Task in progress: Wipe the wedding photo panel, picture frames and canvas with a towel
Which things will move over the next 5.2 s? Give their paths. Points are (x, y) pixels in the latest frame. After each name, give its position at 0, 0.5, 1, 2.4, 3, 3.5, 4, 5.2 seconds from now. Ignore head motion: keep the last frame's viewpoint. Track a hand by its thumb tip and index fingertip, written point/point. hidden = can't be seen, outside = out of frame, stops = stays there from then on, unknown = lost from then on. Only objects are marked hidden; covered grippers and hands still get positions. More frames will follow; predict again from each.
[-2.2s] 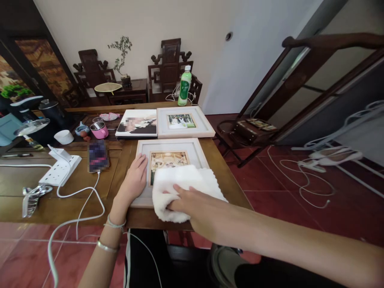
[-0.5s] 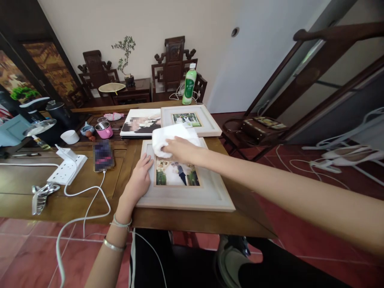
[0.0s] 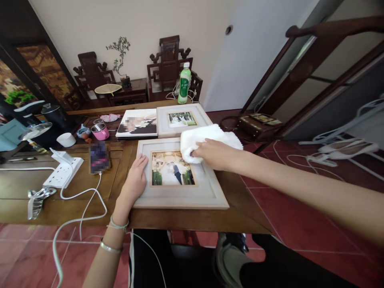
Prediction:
white towel: (208, 143) (225, 190) (183, 187) (186, 156) (188, 182) (180, 138) (180, 182) (181, 173)
left hand: (141, 171)/(150, 158) (141, 171)/(151, 159) (141, 170)/(150, 160) (141, 171)/(150, 160) (141, 171)/(150, 160) (143, 170)/(150, 161) (146, 169)/(150, 159) (148, 166)/(148, 155)
right hand: (208, 156)/(199, 161) (222, 219)/(209, 222) (181, 211)/(174, 215) (191, 173)/(170, 167) (191, 211)/(164, 202) (177, 157)/(163, 151) (185, 206)/(162, 204) (176, 204)/(164, 204)

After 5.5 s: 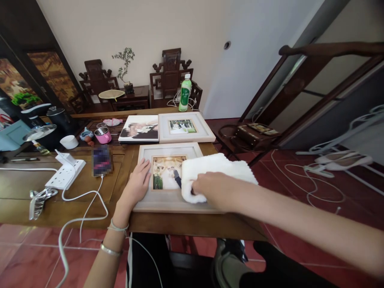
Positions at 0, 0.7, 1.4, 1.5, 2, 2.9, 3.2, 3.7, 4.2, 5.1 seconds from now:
white towel: (216, 177) (178, 145) (215, 192) (206, 191) (188, 140) (188, 169) (187, 142) (184, 196) (174, 148) (176, 154)
left hand: (150, 173)/(153, 164) (142, 175)/(154, 168) (146, 172)/(151, 164) (147, 172)/(152, 164) (144, 175)/(153, 164) (149, 173)/(154, 164) stops
right hand: (210, 192)/(196, 198) (176, 159)/(169, 160) (215, 212)/(199, 216) (210, 212)/(194, 216) (192, 156)/(175, 155) (196, 188)/(174, 184) (190, 160)/(173, 155) (195, 229)/(163, 219) (173, 169)/(160, 162) (174, 174)/(159, 165)

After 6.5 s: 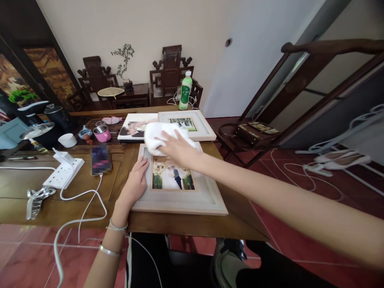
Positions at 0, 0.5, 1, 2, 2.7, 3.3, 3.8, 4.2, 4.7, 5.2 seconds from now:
white towel: (167, 138) (186, 144) (218, 168) (198, 147) (191, 165) (194, 174) (186, 168) (183, 145) (180, 194) (172, 142)
right hand: (172, 155)/(158, 150) (184, 156)/(179, 158) (220, 185)/(207, 189) (197, 164)/(183, 159) (195, 185)/(174, 178) (195, 201)/(174, 190) (189, 190)/(167, 182) (182, 165)/(168, 160) (187, 227)/(159, 214) (165, 161)/(156, 158)

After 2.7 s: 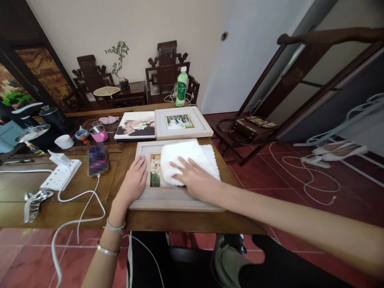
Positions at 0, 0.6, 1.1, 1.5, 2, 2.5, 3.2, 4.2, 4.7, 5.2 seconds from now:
white towel: (188, 162) (192, 172) (183, 165) (180, 143) (178, 192) (169, 140) (190, 179) (168, 142) (206, 146) (215, 192)
right hand: (192, 182)/(172, 176) (192, 198)/(172, 188) (187, 187)/(165, 180) (180, 163)/(166, 158) (184, 224)/(157, 212) (162, 159)/(154, 156) (192, 210)/(175, 208) (166, 157)/(162, 158) (205, 159)/(199, 164) (211, 217)/(198, 219)

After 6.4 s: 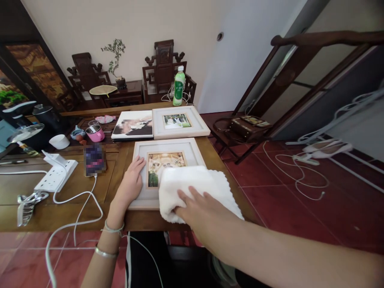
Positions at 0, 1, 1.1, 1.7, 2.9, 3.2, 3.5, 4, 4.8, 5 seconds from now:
white towel: (197, 193) (192, 167) (195, 184) (188, 137) (181, 138) (188, 166) (189, 191) (177, 141) (173, 150) (165, 140)
left hand: (138, 174)/(147, 161) (139, 173)/(147, 161) (139, 173)/(146, 161) (140, 173)/(147, 162) (142, 171)/(147, 160) (142, 171)/(147, 160) (142, 171)/(147, 161) (145, 171)/(148, 161) (145, 171)/(148, 161) (145, 168)/(145, 155)
right hand: (204, 236)/(175, 214) (190, 190)/(173, 183) (192, 209)/(172, 200) (187, 153)/(171, 148) (185, 152)/(168, 152) (193, 188)/(170, 185) (203, 221)/(169, 214) (176, 159)/(162, 156) (173, 169)/(157, 162) (158, 156)/(151, 153)

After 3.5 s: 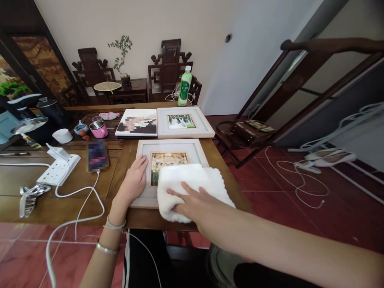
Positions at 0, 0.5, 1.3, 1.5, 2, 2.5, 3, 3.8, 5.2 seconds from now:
white towel: (193, 191) (181, 141) (178, 149) (170, 139) (174, 178) (205, 155) (165, 140) (221, 178) (192, 173)
left hand: (145, 169)/(151, 159) (148, 169)/(152, 159) (149, 169)/(151, 159) (149, 166)/(149, 153) (145, 163)/(147, 152) (147, 169)/(151, 159) stops
right hand: (206, 222)/(172, 213) (180, 159)/(166, 155) (176, 169)/(161, 161) (162, 155)/(154, 152) (172, 207)/(159, 202) (206, 154)/(188, 156) (165, 155)/(157, 154) (224, 199)/(206, 202) (199, 193)/(172, 190)

